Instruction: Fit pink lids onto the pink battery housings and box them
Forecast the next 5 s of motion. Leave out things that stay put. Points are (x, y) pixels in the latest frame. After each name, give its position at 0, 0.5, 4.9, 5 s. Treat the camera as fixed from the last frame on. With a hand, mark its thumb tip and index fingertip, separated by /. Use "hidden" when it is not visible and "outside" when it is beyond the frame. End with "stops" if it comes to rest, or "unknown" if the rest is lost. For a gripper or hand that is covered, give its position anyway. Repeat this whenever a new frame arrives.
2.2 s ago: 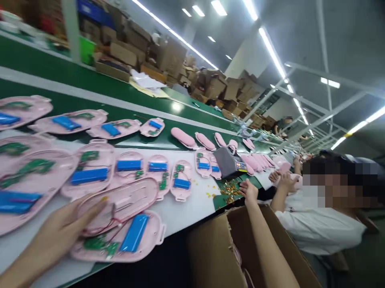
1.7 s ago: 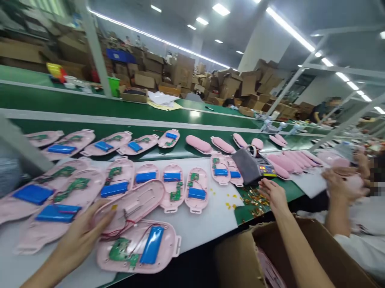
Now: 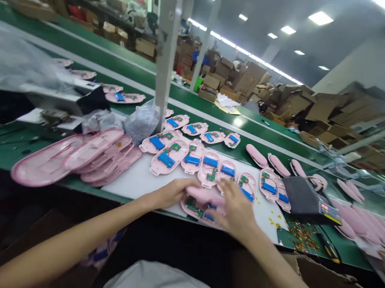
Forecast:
pink battery housing: (203, 213) (201, 201) hidden hidden
pink lid with wires: hidden hidden (332, 287) (290, 239)
pink battery housing: (212, 137) (216, 135) (205, 206) (203, 210)
left hand: (188, 194)/(202, 189) (233, 134)/(233, 134) (185, 216)/(201, 207) (183, 220)/(196, 220)
right hand: (209, 210)/(218, 184) (217, 211)/(219, 188) (365, 263)/(357, 252) (318, 248)/(321, 236)

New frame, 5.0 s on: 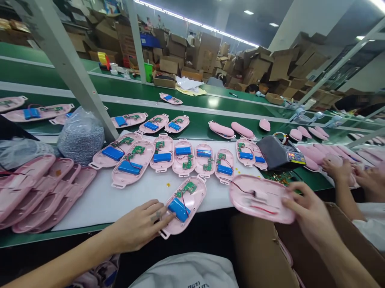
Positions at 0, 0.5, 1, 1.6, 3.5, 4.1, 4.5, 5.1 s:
pink lid with wires: (262, 199) (221, 174) (217, 175) (190, 181) (180, 174) (183, 176) (176, 180) (176, 176)
pink battery housing: (183, 205) (187, 197) stops
left hand: (161, 225)/(175, 219) (211, 215)/(208, 217) (165, 191)/(173, 192) (175, 190)/(180, 188) (171, 174)/(164, 177) (172, 176)/(166, 175) (172, 181)/(176, 174) unknown
right hand: (283, 199)/(286, 187) (237, 175)/(237, 161) (232, 172)/(230, 160) (208, 174)/(203, 164) (289, 165)/(287, 167) (281, 164)/(281, 167) (172, 177)/(177, 179) (292, 162)/(288, 171)

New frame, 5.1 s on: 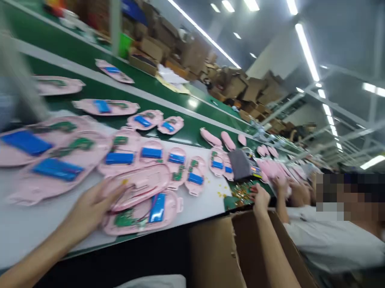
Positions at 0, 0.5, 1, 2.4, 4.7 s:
pink lid with wires: (140, 189) (141, 185) (140, 183) (192, 179) hidden
pink battery housing: (145, 120) (145, 120) (145, 120) (161, 124) hidden
right hand: (259, 182)/(254, 190) (254, 182)/(254, 183) (121, 213)/(118, 215) (191, 186)/(198, 165) (269, 230)/(272, 230)

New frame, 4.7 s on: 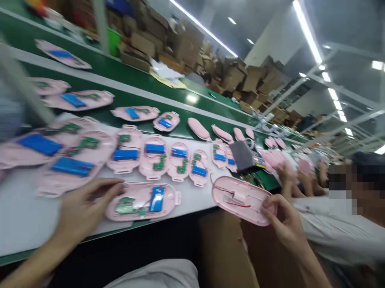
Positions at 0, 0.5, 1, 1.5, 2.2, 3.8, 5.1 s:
pink lid with wires: (242, 200) (147, 188) (146, 181) (145, 176) (133, 187) (137, 177) (133, 176)
right hand: (265, 209)/(268, 208) (172, 178)/(170, 165) (254, 169)/(250, 171) (256, 170)/(256, 173) (131, 181)/(138, 180) (253, 170)/(253, 170) (121, 196)/(122, 201)

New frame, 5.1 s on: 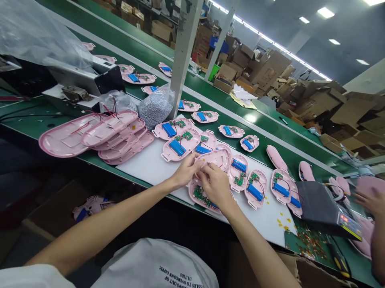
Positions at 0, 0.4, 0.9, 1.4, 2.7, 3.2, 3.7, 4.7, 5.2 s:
pink lid with wires: (214, 162) (213, 165) (205, 190) hidden hidden hidden hidden hidden hidden
pink lid with wires: hidden hidden hidden hidden hidden outside outside (228, 161) (227, 165)
pink battery housing: (231, 131) (231, 131) (231, 131) (235, 122) (206, 188) (204, 182) (206, 186) (211, 194) (211, 194)
left hand: (204, 161)/(203, 161) (206, 172)/(205, 161) (192, 185)/(214, 189) (267, 133)/(264, 129) (206, 175)/(207, 173) (207, 171)/(203, 168) unknown
right hand: (202, 172)/(201, 176) (211, 171)/(219, 179) (201, 207)/(211, 178) (300, 198)/(310, 170) unknown

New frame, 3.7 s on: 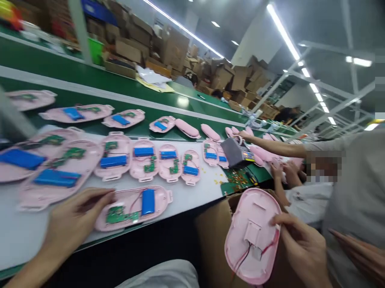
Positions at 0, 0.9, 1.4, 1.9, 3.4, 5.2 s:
pink lid with wires: (253, 236) (135, 174) (135, 178) (133, 184) (139, 178) hidden
pink battery housing: (135, 208) (144, 213) stops
right hand: (277, 225)/(272, 226) (141, 177)/(163, 157) (148, 178)/(170, 162) (142, 172)/(151, 154) (235, 161)/(235, 165) (247, 160)/(244, 165)

